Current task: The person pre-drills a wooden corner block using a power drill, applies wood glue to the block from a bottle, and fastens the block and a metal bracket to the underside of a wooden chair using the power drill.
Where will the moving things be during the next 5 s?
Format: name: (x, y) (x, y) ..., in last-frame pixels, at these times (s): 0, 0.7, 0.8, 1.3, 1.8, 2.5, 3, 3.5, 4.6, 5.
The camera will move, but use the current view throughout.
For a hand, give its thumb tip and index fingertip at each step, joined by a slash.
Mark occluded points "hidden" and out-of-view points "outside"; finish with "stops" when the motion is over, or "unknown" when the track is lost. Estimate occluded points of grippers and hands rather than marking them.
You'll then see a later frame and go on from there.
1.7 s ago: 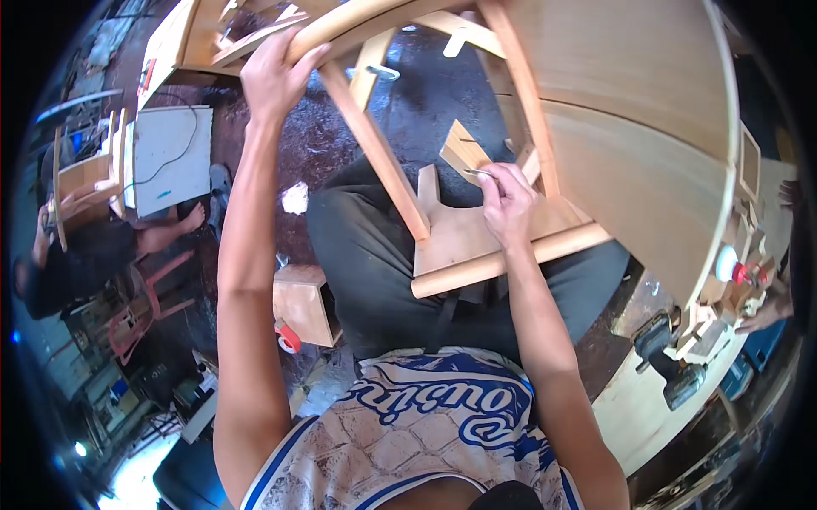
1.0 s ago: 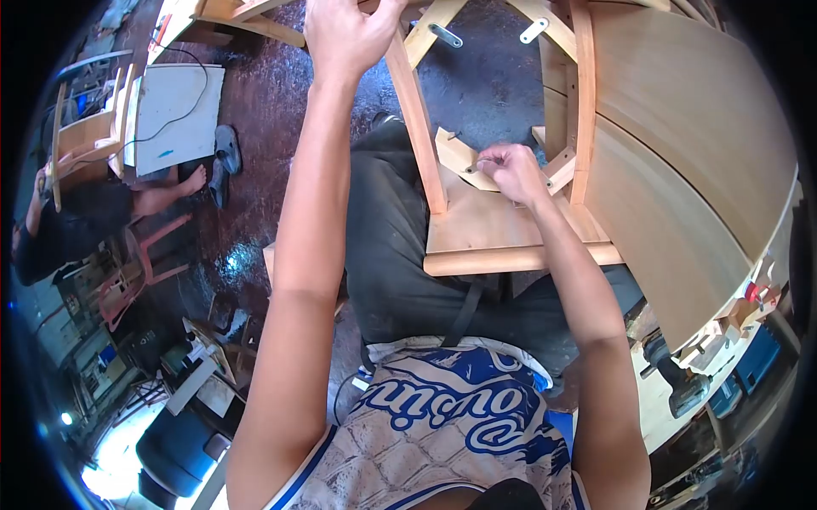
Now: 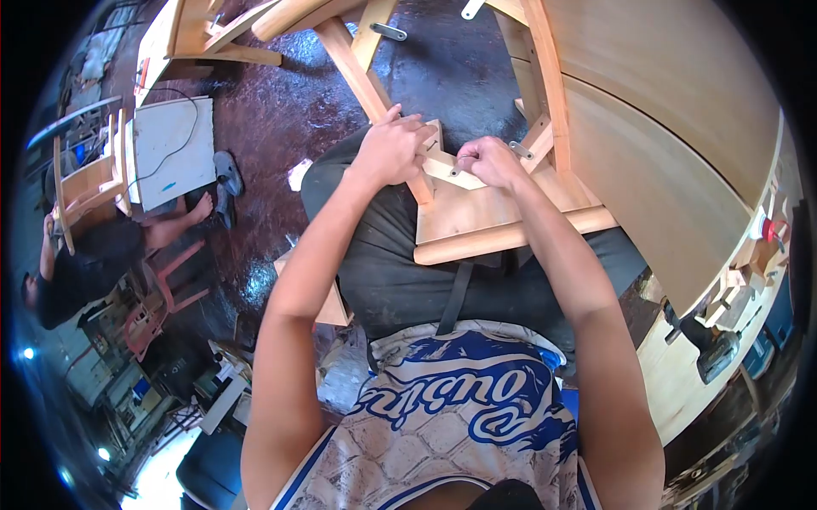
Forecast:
left hand: (418, 156)/(431, 129) (423, 171)/(429, 149) stops
right hand: (465, 165)/(460, 163) (460, 167)/(455, 163) (460, 167)/(455, 164) (461, 171)/(452, 160) (473, 183)/(465, 167) stops

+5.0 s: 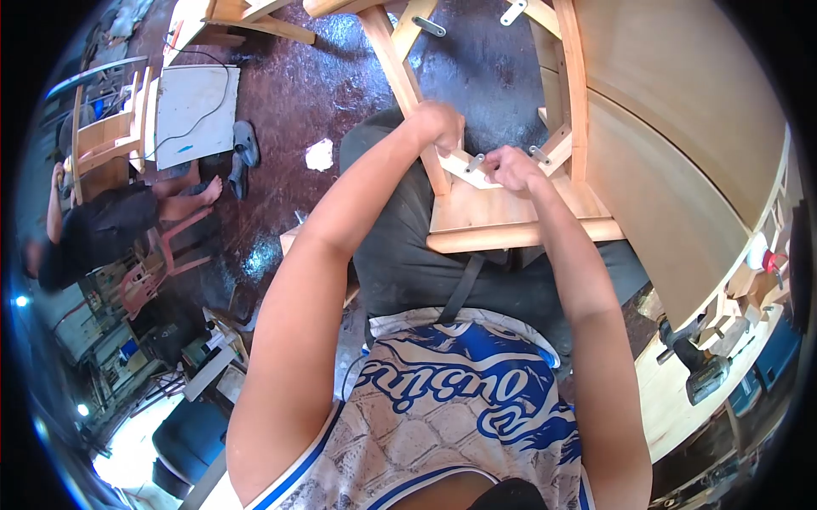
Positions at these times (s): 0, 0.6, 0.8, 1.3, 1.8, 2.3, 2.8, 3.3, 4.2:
wooden chair frame: (502, 208) (510, 208) (528, 204) (533, 207) (533, 206) (523, 206) stops
wooden corner block: (466, 170) (476, 180) (488, 182) (482, 180) (492, 185) (482, 182) stops
cordless power drill: (693, 360) (693, 360) (693, 360) (692, 356) (673, 440) (555, 152) (553, 147) (555, 146) (559, 144)
left hand: (439, 154)/(449, 141) (474, 196)/(485, 160) (483, 201)/(480, 171) stops
right hand: (490, 178)/(485, 160) (506, 168)/(506, 149) (624, 280)/(623, 283) (689, 344)/(697, 350) (659, 434)/(701, 403) (544, 154)/(548, 153) (543, 153)/(549, 151) stops

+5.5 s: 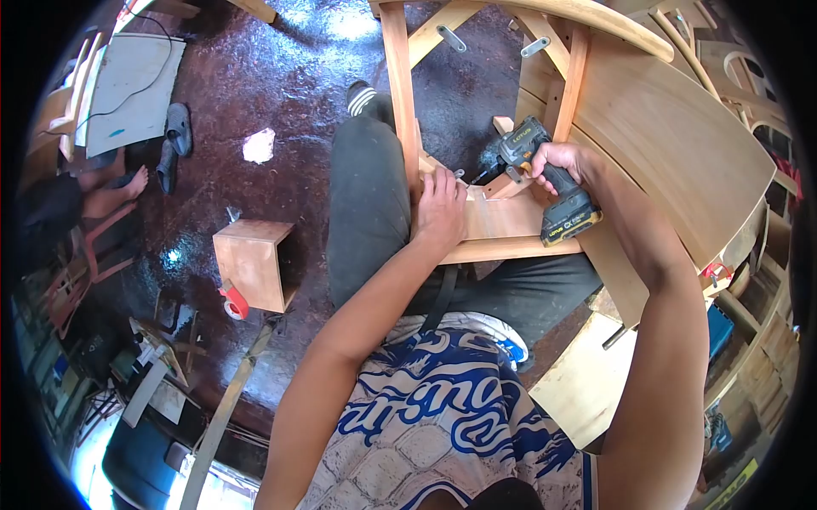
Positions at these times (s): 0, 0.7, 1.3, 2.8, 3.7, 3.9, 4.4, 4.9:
wooden corner block: (466, 190) (466, 188) (467, 191) (467, 191) (466, 187) (461, 187) (446, 178) (446, 178)
left hand: (458, 212)/(454, 182) (456, 210)/(455, 182) (456, 213)/(457, 186) (454, 204)/(457, 184) (453, 202)/(456, 182) (449, 196)/(458, 176) (486, 251)/(488, 239) (461, 232)/(467, 224)
right hand: (532, 174)/(530, 175) (531, 176)/(531, 178) (525, 174)/(526, 175) (525, 177)/(526, 177) (527, 176)/(528, 176) (527, 176)/(530, 176) (530, 173)/(531, 175) (549, 164)/(535, 163)

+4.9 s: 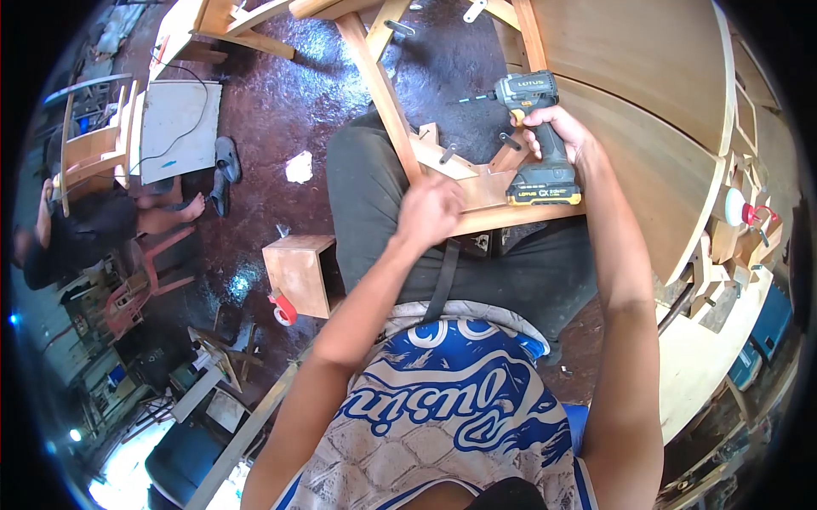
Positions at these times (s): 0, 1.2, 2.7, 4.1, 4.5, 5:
wooden chair frame: (486, 191) (479, 188) (480, 158) (489, 178) stops
wooden corner block: (442, 161) (442, 159) (413, 133) stops
cordless power drill: (539, 130) (541, 157) (550, 148) (534, 140) (543, 145) (544, 148)
left hand: (454, 206)/(460, 198) (419, 150)/(420, 138) (476, 178)/(469, 178) (502, 211)/(489, 214) (486, 108)/(481, 108) (526, 99)/(520, 102)
right hand: (524, 118)/(513, 123) (533, 135)/(518, 138) (533, 145)/(535, 150) (515, 145)/(523, 145) (523, 151)/(526, 151) (514, 149)/(521, 151)

